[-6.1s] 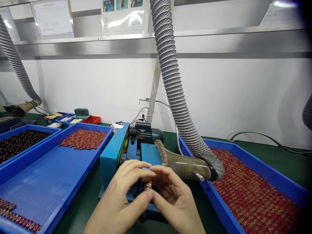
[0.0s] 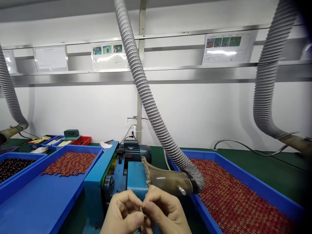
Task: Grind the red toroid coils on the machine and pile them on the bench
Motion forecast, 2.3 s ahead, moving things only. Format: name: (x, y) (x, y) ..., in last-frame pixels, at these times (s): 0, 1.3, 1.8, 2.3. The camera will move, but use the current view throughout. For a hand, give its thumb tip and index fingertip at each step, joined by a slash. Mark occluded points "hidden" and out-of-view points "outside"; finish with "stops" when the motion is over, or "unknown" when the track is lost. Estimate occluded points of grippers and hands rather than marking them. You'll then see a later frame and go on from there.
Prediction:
red copper-wound toroid coil: (142, 211) (141, 219) (137, 210) (139, 206)
left hand: (144, 212)/(143, 210) (147, 217)/(143, 216) (146, 214)/(140, 209) (140, 201)/(141, 204)
right hand: (151, 195)/(148, 211) (160, 189)/(159, 205) unknown

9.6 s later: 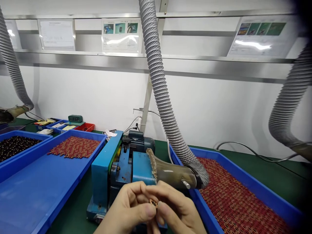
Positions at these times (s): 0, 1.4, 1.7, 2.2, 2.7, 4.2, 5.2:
red copper-wound toroid coil: (154, 203) (137, 205) hidden hidden hidden hidden hidden
left hand: (154, 207)/(154, 205) (143, 193)/(150, 205) (143, 196)/(151, 205) (142, 194)/(152, 203) (139, 193)/(148, 203) (142, 195)/(151, 204) (145, 196)/(154, 204)
right hand: (155, 199)/(146, 195) (153, 199)/(151, 196) (155, 199)/(149, 204) (152, 200)/(149, 203) (159, 194)/(156, 199) (163, 187)/(160, 214) (157, 191)/(154, 207)

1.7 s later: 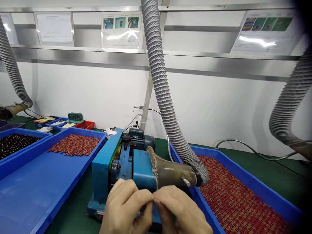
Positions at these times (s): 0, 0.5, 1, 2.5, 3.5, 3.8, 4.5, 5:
red copper-wound toroid coil: hidden hidden hidden hidden hidden (140, 202) (142, 203) (143, 195)
left hand: (144, 194)/(152, 203) (143, 192)/(153, 201) (140, 191)/(149, 201) (143, 192)/(152, 202) (146, 194)/(155, 202) (142, 191)/(150, 204) (143, 193)/(152, 206) (150, 193)/(154, 202)
right hand: (156, 197)/(151, 202) (153, 198)/(151, 201) (161, 192)/(157, 197) (164, 185)/(161, 212) (158, 189)/(155, 205) (155, 195)/(153, 198) (155, 198)/(152, 199) (163, 188)/(160, 195)

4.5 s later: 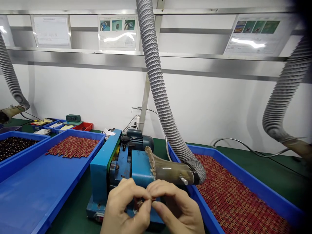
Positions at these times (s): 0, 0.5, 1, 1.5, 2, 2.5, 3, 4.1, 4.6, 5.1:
red copper-wound toroid coil: (140, 203) (141, 195) (140, 192) (143, 190) (139, 187) (140, 187) (134, 194) (134, 192) (136, 187) (138, 185)
left hand: (141, 193)/(149, 205) (148, 193)/(151, 201) (137, 182)/(140, 190) (141, 200)/(147, 188) (130, 176)/(129, 172) (142, 191)/(143, 187) (133, 177)/(131, 181) (133, 180)/(137, 185) (122, 183)/(127, 175) (120, 180)/(128, 186)
right hand: (153, 197)/(150, 198) (160, 187)/(157, 194) (141, 190)/(140, 185) (145, 184)/(144, 179) (140, 183)/(139, 180) (141, 181)/(141, 178) (137, 187)/(142, 190) (135, 188)/(143, 192) (135, 186)/(140, 171) (138, 185)/(140, 180)

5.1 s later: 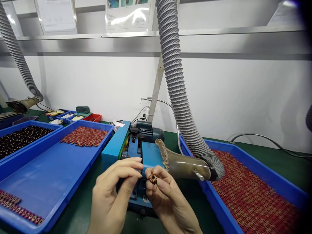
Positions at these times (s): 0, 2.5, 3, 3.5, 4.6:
left hand: (133, 172)/(143, 180) (39, 194)/(36, 192) (40, 190)/(35, 190) outside (194, 198)/(181, 186)

